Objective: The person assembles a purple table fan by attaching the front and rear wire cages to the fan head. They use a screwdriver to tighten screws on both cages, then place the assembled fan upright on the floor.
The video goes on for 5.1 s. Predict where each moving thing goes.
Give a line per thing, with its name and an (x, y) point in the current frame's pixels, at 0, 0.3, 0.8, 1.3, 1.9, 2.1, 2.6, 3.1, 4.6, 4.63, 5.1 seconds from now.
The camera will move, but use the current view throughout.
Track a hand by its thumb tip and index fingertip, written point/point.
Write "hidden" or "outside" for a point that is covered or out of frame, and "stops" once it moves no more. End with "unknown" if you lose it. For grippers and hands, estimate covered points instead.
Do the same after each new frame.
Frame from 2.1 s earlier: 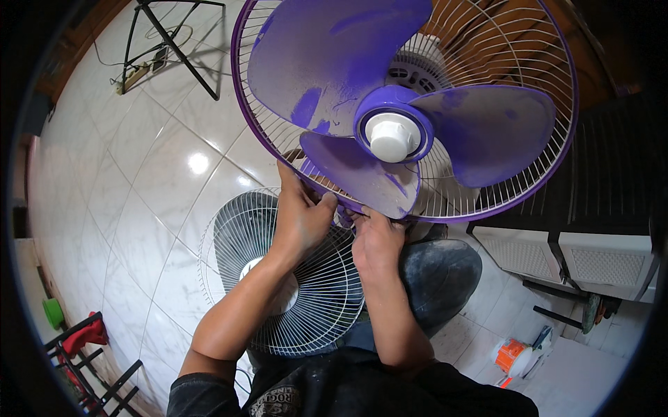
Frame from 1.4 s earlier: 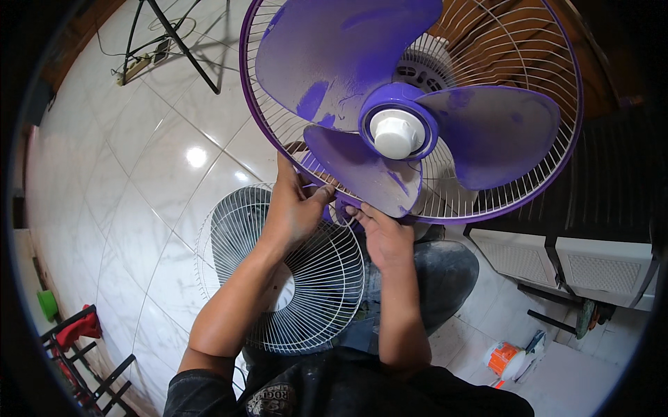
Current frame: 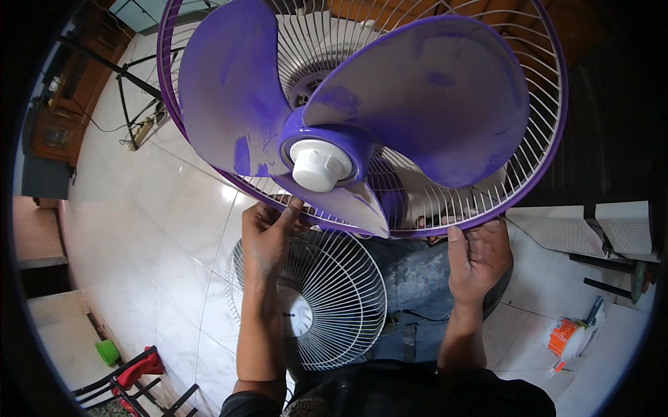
purple table fan: (339, 120) (330, 124) (336, 119) (332, 104) (313, 98) (313, 97) (286, 115) (286, 115) (288, 125) (291, 126) (374, 119)
left hand: (299, 200)/(301, 208) (269, 198)/(275, 190) (203, 165)/(202, 148) (189, 10)/outside (187, 23)/outside (164, 38)/outside (195, 28)/(207, 4) (186, 32)/(207, 13) (195, 40)/(219, 31) (197, 42)/(221, 32) outside
right hand: (452, 229)/(463, 218) (452, 233)/(464, 215) (506, 229)/(510, 214) unknown

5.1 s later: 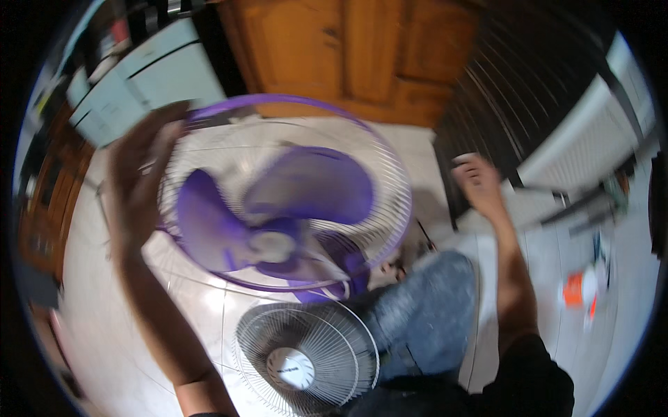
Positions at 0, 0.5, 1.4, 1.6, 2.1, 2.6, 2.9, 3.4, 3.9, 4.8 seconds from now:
purple table fan: (284, 214) (248, 236) (263, 227) (262, 227) (268, 226) (271, 224) (271, 225) (273, 224) (268, 224) (243, 234)
red and white screwdriver: (428, 238) (419, 231) (255, 81) (256, 62) (259, 83) (241, 72) (260, 106) (246, 90) (226, 83) (164, 90)
left hand: (173, 136)/(173, 107) (104, 168)/(110, 155) (157, 173)/(156, 155) (156, 174)/(156, 158) (158, 176)/(157, 158) (167, 175)/(164, 152) (165, 176)/(163, 153) (169, 170)/(166, 147) (170, 169)/(168, 147) (179, 157)/(181, 142)
right hand: (458, 176)/(457, 164) (426, 240)/(419, 243) (298, 90)/(291, 43) (313, 81)/(303, 17) (302, 71)/(317, 46) (262, 77)/(275, 15) (322, 130)/(336, 88) (305, 81)/(321, 54) (298, 71)/(285, 41) (302, 70)/(317, 38)

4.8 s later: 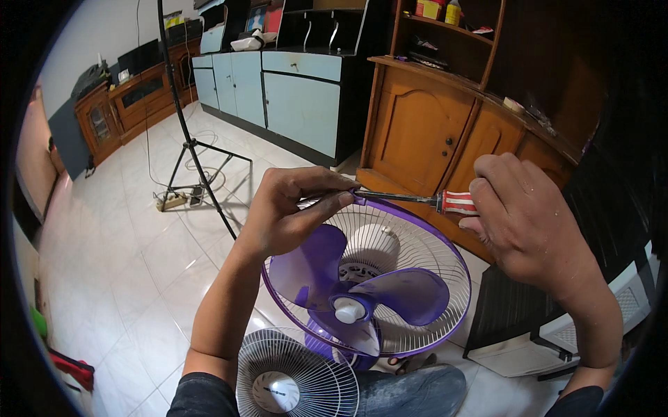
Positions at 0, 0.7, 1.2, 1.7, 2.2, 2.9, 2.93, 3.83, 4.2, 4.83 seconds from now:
purple table fan: (360, 281) (362, 281) (363, 282) (364, 277) (358, 275) (347, 276) (352, 274) (358, 272) stops
red and white screwdriver: (444, 202) (448, 194) (451, 200) (502, 300) hidden hidden hidden hidden hidden hidden
left hand: (347, 200)/(354, 191) (350, 199)/(357, 190) (352, 198)/(358, 188) (286, 215)/(299, 195) (276, 206)/(279, 201) (260, 222)/(269, 205) (258, 224)/(269, 205) (261, 239)/(267, 230) (266, 233)/(272, 228) (270, 229)/(266, 215)
right hand: (468, 210)/(486, 196) (471, 205)/(479, 187) (474, 211)/(482, 189) (492, 302)/(501, 299) (440, 361)/(444, 355) (469, 334)/(475, 326) (481, 323)/(487, 314) (309, 203)/(305, 202) (312, 197)/(310, 200) (318, 187)/(323, 173)

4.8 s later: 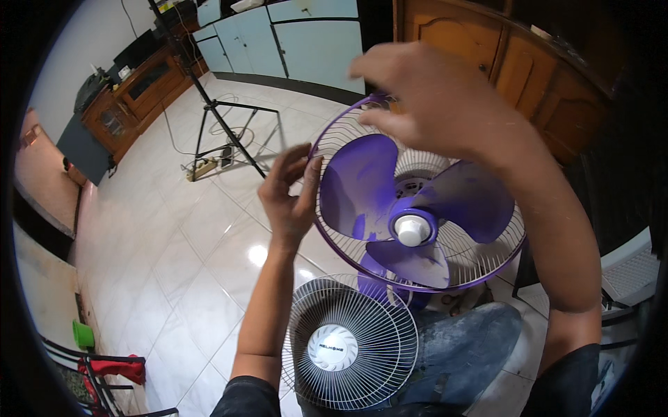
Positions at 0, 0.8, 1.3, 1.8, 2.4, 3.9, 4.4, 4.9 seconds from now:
purple table fan: (415, 202) (436, 197) (430, 202) (427, 204) (417, 200) stops
white front wire cage: (342, 343) (342, 343) (342, 343) (342, 343) (335, 347) (413, 235) stops
left hand: (317, 161)/(310, 147) (412, 92)/(415, 73) (440, 99)/(443, 71) (419, 96)/(426, 56) (268, 330)/(265, 316) (327, 223)/(311, 201) (326, 221)/(309, 195) (324, 216)/(305, 191)
right hand: (372, 100)/(374, 85) (505, 110)/(499, 97) (508, 118)/(505, 108) (532, 172)/(542, 139) (402, 346)/(409, 327) (508, 236)/(537, 190) stops

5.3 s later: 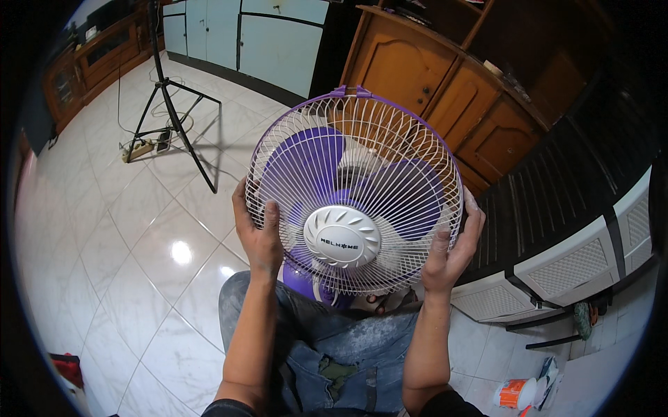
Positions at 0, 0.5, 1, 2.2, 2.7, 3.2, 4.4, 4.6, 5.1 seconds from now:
left hand: (267, 198)/(250, 179) (244, 199)/(260, 184) (267, 260)/(292, 239) (259, 250)/(269, 229) (271, 260)/(262, 239) (276, 267)/(255, 250) (256, 252)/(247, 231) (259, 253)/(248, 231) (264, 251)/(253, 225)
right hand: (438, 225)/(463, 191) (447, 204)/(451, 198) (458, 222)/(463, 212) (447, 235)/(467, 210) (438, 234)/(469, 202) (439, 274)/(464, 231) (432, 269)/(454, 241) (429, 270)/(454, 243) (446, 248)/(458, 226)

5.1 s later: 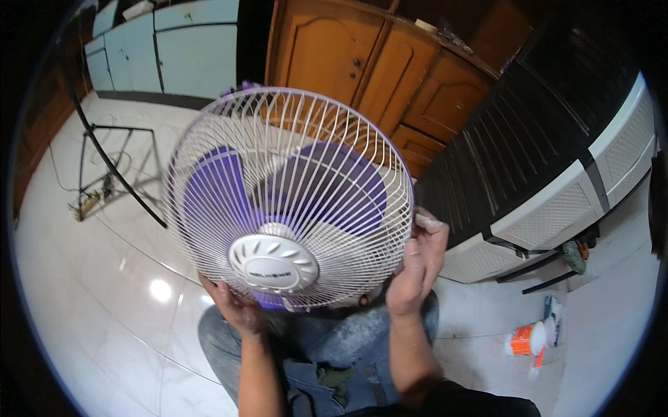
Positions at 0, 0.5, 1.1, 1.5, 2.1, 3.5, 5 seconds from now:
left hand: (220, 284)/(205, 257) (226, 280)/(209, 248) (237, 275)/(212, 249) (241, 274)/(212, 247) (241, 272)/(213, 248) (245, 146)/(216, 91) (235, 106)/(246, 106)
right hand: (409, 241)/(418, 210) (331, 94)/(320, 104) (326, 92)/(318, 106) (251, 83)/(271, 88) (256, 85)/(271, 93) (256, 77)/(273, 93) (234, 99)/(271, 96)

